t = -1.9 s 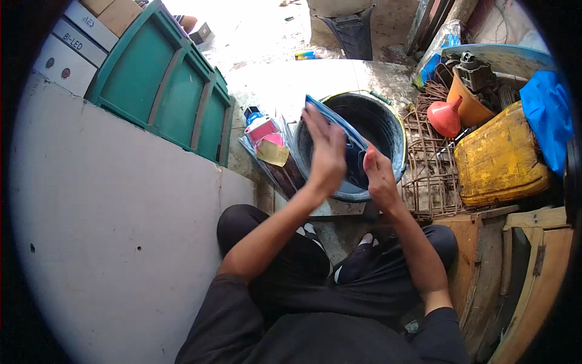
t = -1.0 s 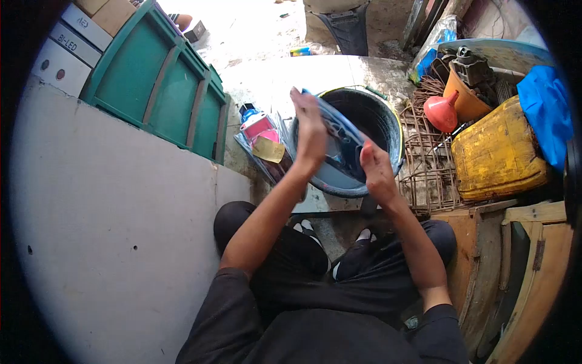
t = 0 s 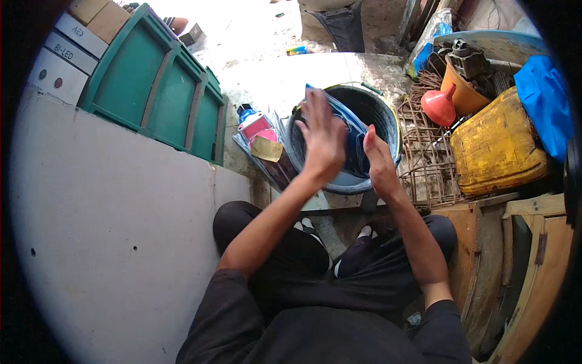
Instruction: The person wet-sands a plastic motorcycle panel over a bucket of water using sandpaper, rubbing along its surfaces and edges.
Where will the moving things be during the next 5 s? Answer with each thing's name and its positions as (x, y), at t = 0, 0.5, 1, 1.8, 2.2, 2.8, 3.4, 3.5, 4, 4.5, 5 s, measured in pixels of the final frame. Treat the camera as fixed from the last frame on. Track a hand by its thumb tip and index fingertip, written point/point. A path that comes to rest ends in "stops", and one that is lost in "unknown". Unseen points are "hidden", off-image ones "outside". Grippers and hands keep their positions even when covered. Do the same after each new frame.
blue plastic motorcycle panel: (352, 128) (348, 133) (355, 125) (354, 127) (355, 115) (350, 129) (329, 123) (326, 131) (303, 136) (333, 126) (360, 135)
reddish-brown sandpaper piece: (316, 97) (313, 91) (319, 88) (323, 98) (340, 119) (316, 97) (296, 104) (294, 116) (307, 113) (302, 94) (335, 99)
left hand: (341, 123)/(318, 93) (331, 114)/(319, 84) (335, 113)/(326, 84) (342, 128)/(334, 95) (357, 154)/(355, 119) (339, 123)/(332, 90) (305, 109)/(296, 95) (300, 113)/(302, 105) (285, 114)/(304, 109) (297, 105)/(301, 97) (338, 117)/(342, 97)
right hand: (366, 132)/(346, 122) (363, 133)/(343, 139) (384, 122)/(361, 134) (380, 128)/(363, 142) (378, 125)/(357, 125) (371, 129)/(358, 148) (345, 148)/(338, 113) (340, 153)/(335, 116) (315, 188)/(311, 143) (335, 159)/(327, 133) (401, 123)/(344, 122)

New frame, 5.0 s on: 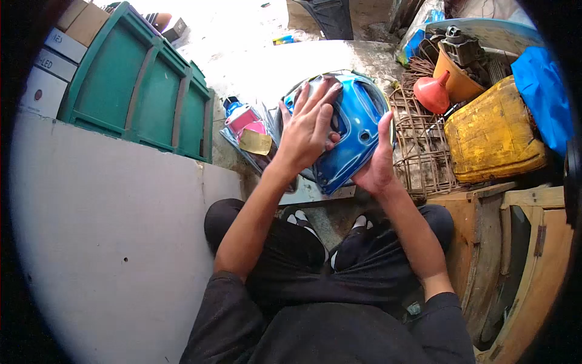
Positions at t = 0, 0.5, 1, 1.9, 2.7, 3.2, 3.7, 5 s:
blue plastic motorcycle panel: (353, 126) (347, 124) (357, 123) (340, 114) (337, 112) (337, 120) stops
reddish-brown sandpaper piece: (326, 88) (299, 85) (331, 94) (314, 93) (305, 85) (297, 85) (301, 83) (304, 85)
left hand: (329, 107)/(333, 85) (316, 94)/(304, 74) (348, 125)/(333, 87) (304, 95)/(306, 71) (302, 95)/(304, 72) (329, 118)/(313, 81) (290, 88)/(305, 75) (283, 91)/(315, 88)
right hand: (397, 112)/(335, 112) (386, 112)/(329, 114) (401, 109)/(342, 105) (350, 138)/(331, 133) (355, 140)/(338, 140) (356, 141)/(330, 147) (348, 141)/(335, 151) (354, 134)/(336, 154)

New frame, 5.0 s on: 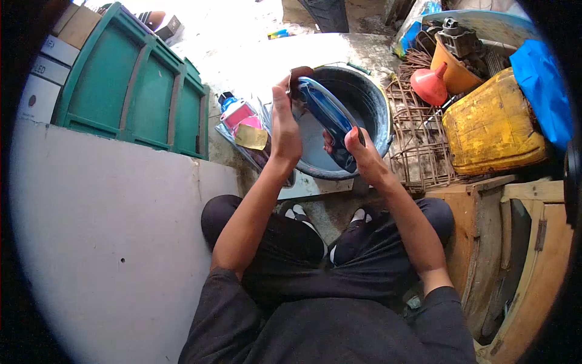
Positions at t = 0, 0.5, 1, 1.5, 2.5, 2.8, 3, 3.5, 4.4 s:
blue plastic motorcycle panel: (329, 113) (333, 112) (333, 113) (330, 116) (348, 113) (350, 113) (339, 116) (340, 118) (356, 116)
reddish-brown sandpaper piece: (297, 77) (297, 74) (289, 77) (290, 89) (325, 99) (324, 99) (297, 86) (295, 84) (302, 84)
left hand: (275, 85)/(308, 81) (283, 84)/(306, 71) (290, 89)/(293, 75) (298, 90)/(293, 83) (340, 123)/(333, 90) (340, 123)/(332, 89) (320, 104)/(311, 79) (321, 98)/(310, 74) (327, 97)/(316, 70)
right hand: (349, 126)/(332, 147) (354, 126)/(331, 143) (359, 124)/(325, 136) (359, 113)/(323, 126) (371, 109)/(351, 105) (367, 111)/(351, 101) (361, 110)/(350, 105) (368, 109)/(346, 103) (387, 99)/(359, 91)

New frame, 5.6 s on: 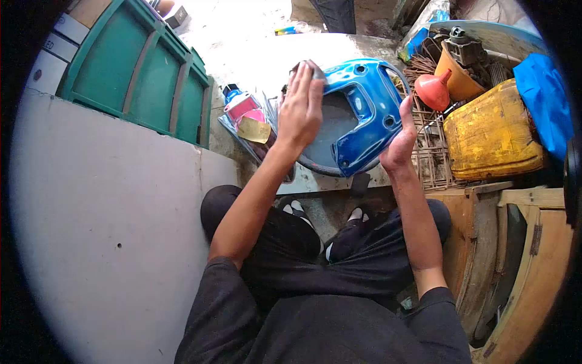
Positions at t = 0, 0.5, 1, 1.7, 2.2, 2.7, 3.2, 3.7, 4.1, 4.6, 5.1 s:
blue plastic motorcycle panel: (371, 107) (371, 109) (373, 110) (361, 119) (356, 115) (357, 105) (355, 101) (351, 102) (343, 105) (347, 105) (344, 112)
reddish-brown sandpaper piece: (308, 72) (315, 72) (324, 76) (344, 96) (314, 79) (289, 78) (319, 78) (304, 72) (297, 71) (309, 71) (324, 79)
left hand: (317, 83)/(310, 61) (318, 82)/(314, 63) (321, 86)/(323, 63) (356, 119)/(345, 78) (323, 88)/(309, 71) (298, 77)/(291, 78) (327, 94)/(319, 68) (308, 81)/(310, 87) (300, 76)/(308, 76) (302, 75)/(319, 72) (313, 81)/(325, 80)
right hand: (411, 98)/(383, 88) (410, 96)/(379, 89) (407, 96)/(377, 89) (385, 99)/(370, 94) (374, 106)/(362, 102) (372, 103)/(365, 95) (361, 106)/(356, 103) (348, 118)/(342, 115) (346, 122)/(340, 120) (346, 122)/(344, 125) (340, 125)/(336, 121)

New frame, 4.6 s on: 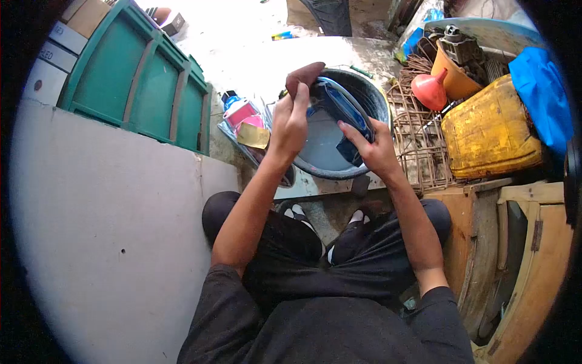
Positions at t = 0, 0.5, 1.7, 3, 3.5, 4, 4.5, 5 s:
blue plastic motorcycle panel: (342, 109) (339, 116) (349, 124) (333, 110) (312, 96) (336, 108) (343, 101) (337, 104)
reddish-brown sandpaper piece: (304, 76) (318, 84) (338, 96) (288, 81) (346, 108) (282, 91) (282, 77) (272, 79)
left hand: (297, 81)/(314, 77) (307, 87)/(319, 86) (334, 114)/(342, 98) (291, 86)/(301, 75) (346, 132)/(356, 107) (283, 92)/(290, 96) (285, 82)/(289, 72) (276, 82)/(284, 74)
right hand: (342, 126)/(340, 129) (336, 129)/(332, 125) (338, 133)/(335, 118) (333, 130)/(329, 124) (335, 130)/(333, 119) (339, 123)/(337, 119) (347, 120)/(342, 112) (343, 129)/(340, 120)

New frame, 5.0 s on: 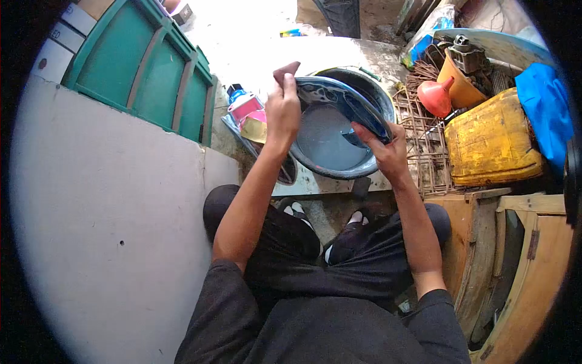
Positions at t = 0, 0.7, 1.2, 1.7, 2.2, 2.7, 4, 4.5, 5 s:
blue plastic motorcycle panel: (349, 104) (354, 91) (363, 94) (354, 99) (346, 112) (352, 117) (361, 114) (359, 98) (371, 105)
reddish-brown sandpaper piece: (286, 74) (283, 69) (310, 68) (308, 74) (304, 78) (324, 85) (344, 96) (365, 118) (298, 72)
left hand: (290, 78)/(298, 70) (287, 73)/(295, 70) (311, 83)/(306, 55) (316, 88)/(310, 60) (304, 83)/(320, 79) (316, 90)/(334, 85) (340, 113)/(354, 95) (355, 137)/(373, 126) (312, 93)/(307, 70)
right hand: (355, 129)/(351, 120) (375, 115)/(371, 104) (375, 119)/(372, 108) (363, 123)/(360, 109) (356, 130)/(353, 116) (358, 131)/(350, 112) (368, 127)/(362, 106) (375, 129)/(361, 102) (382, 106)/(376, 104)

